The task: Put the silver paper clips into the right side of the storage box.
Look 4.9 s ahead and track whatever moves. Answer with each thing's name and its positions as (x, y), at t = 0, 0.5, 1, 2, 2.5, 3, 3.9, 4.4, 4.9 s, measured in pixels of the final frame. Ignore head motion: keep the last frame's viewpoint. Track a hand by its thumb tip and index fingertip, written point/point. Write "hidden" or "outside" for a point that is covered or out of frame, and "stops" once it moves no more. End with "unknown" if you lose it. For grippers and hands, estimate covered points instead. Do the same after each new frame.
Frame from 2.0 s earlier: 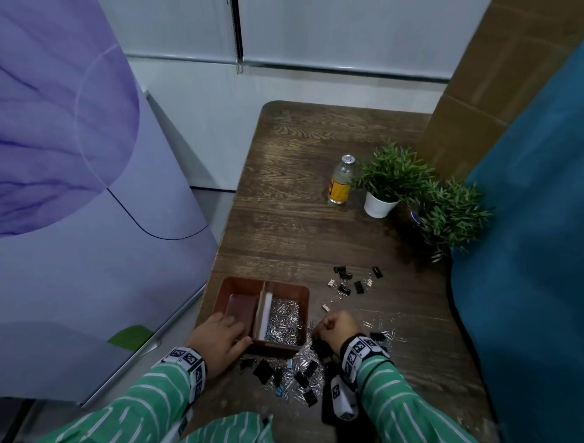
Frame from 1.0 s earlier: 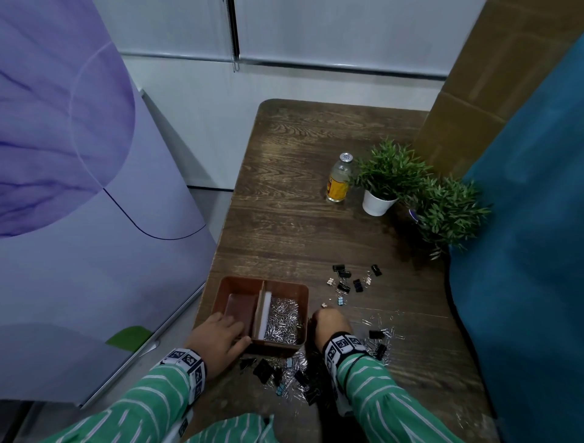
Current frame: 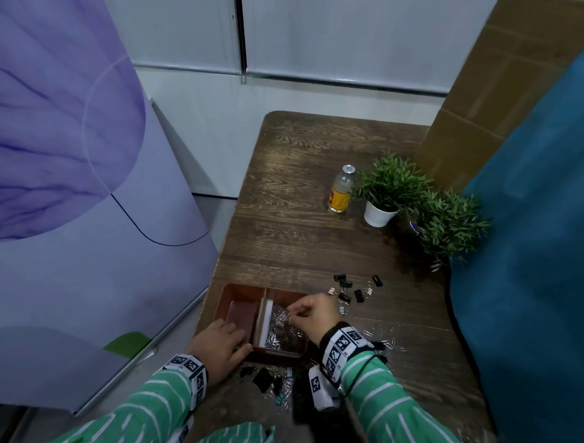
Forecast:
right hand: (288, 319)/(287, 313) (309, 335)/(314, 338) (319, 317)/(319, 313) (342, 343)/(330, 337) (318, 369)/(313, 346) (325, 358)/(320, 351) (317, 373)/(324, 347) (323, 360)/(316, 351) (312, 371)/(312, 354)

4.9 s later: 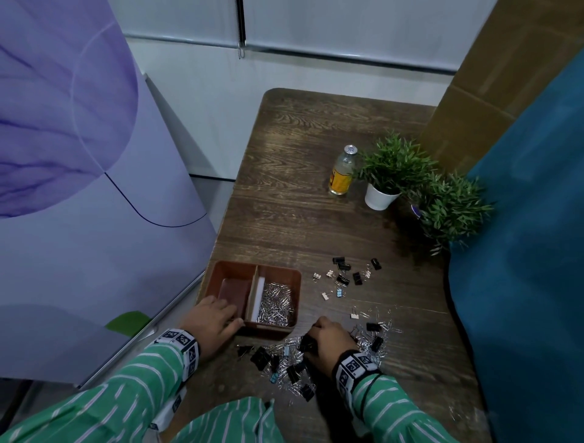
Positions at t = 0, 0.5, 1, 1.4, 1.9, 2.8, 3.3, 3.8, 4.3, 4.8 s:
pinch of silver paper clips: hidden hidden hidden (323, 321) (279, 289) hidden hidden hidden hidden hidden
black binder clip: (306, 343) (304, 347) (304, 347) (304, 347) (304, 348) (303, 349) (304, 343) (326, 294) stops
right hand: (308, 350)/(309, 334) (313, 347)/(313, 333) (319, 351)/(316, 345) (325, 326)/(323, 329) (283, 290)/(278, 289) (316, 355)/(311, 349) (306, 349)/(304, 346) (305, 357)/(300, 326) (301, 365)/(298, 354) (298, 372)/(297, 360)

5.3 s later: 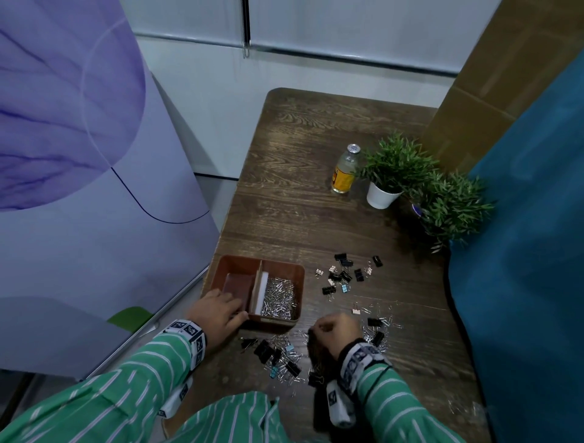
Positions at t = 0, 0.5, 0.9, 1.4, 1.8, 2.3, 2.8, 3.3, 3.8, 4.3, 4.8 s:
pinch of silver paper clips: (314, 328) (283, 284) hidden hidden hidden hidden hidden hidden hidden hidden hidden
pinch of silver paper clips: hidden hidden hidden hidden hidden hidden hidden (351, 282) (321, 279) hidden hidden
right hand: (316, 330)/(312, 331) (283, 289)/(283, 281) (351, 284)/(351, 283) (351, 281)/(350, 281) (341, 277)/(343, 277) (340, 276)/(345, 277) (340, 273)/(339, 273) (350, 281)/(352, 284) (323, 287)/(322, 282) (352, 288)/(349, 287) (339, 284)/(333, 277)

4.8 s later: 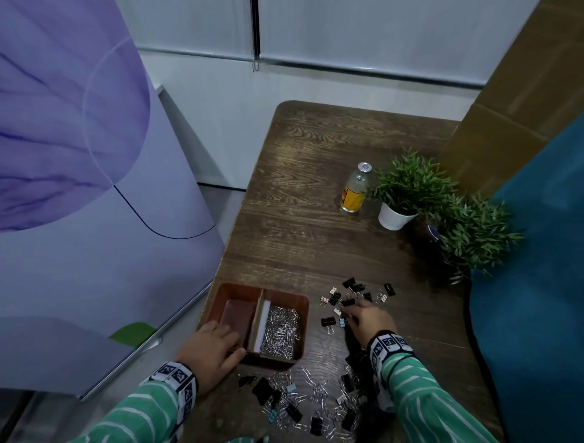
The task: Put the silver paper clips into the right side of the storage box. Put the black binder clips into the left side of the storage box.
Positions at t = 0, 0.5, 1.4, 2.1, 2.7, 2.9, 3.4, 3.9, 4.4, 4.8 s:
brown two-compartment storage box: (257, 324) (257, 324) (269, 321) (277, 324) stops
black binder clip: (349, 419) (349, 419) (349, 419) (361, 412) (374, 394) (374, 394) (368, 386) stops
left hand: (245, 348)/(233, 351) (245, 348)/(235, 349) (258, 347)/(246, 347) (271, 351)/(265, 332) (336, 414)/(333, 379) (329, 418)/(333, 387) (333, 419)/(332, 407) (296, 364)/(300, 347) (271, 365)/(272, 335) (264, 357)/(253, 343)
right hand: (347, 315)/(340, 307) (351, 320)/(355, 325) (369, 402)/(366, 403) (363, 423)/(357, 399) outside/(362, 416) (346, 424)/(350, 418) (338, 438)/(344, 407) outside/(328, 394) outside/(335, 425) (334, 438)/(331, 394)

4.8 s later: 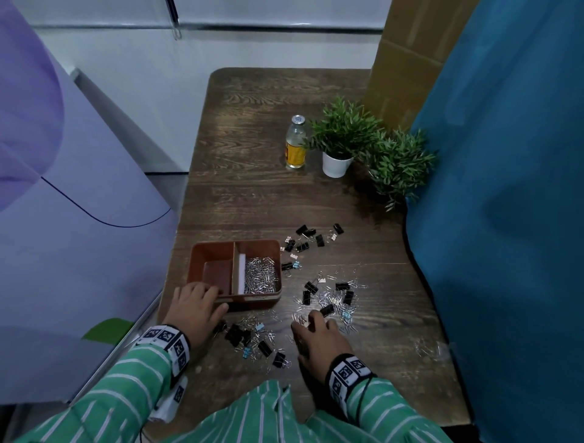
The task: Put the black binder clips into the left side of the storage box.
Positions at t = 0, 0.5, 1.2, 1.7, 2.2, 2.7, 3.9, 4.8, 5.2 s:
pinch of silver paper clips: hidden hidden hidden (305, 336) (285, 280) (271, 257) hidden hidden hidden
left hand: (226, 302)/(217, 296) (228, 305)/(217, 298) (229, 306)/(218, 296) (229, 307)/(218, 298) (228, 311)/(218, 295) (221, 321)/(218, 294) stops
right hand: (301, 355)/(295, 322) (302, 324)/(305, 314) (299, 377)/(291, 320) (311, 349)/(310, 342) (283, 288)/(282, 282) (275, 260)/(270, 256) (291, 368)/(300, 334) (271, 342)/(269, 313) (280, 338)/(276, 311)

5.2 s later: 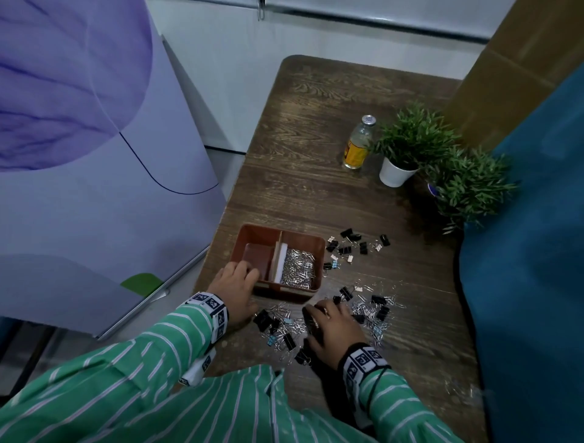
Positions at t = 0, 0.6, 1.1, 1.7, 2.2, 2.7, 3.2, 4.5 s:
pinch of silver paper clips: hidden hidden hidden hidden (307, 328) (312, 327) (309, 260) hidden
right hand: (308, 335)/(308, 308) (316, 325)/(307, 314) (293, 340)/(309, 311) (311, 345)/(311, 313) (307, 343)/(305, 334) (317, 330)/(313, 332) (307, 263)/(305, 262) (393, 323)/(403, 296)

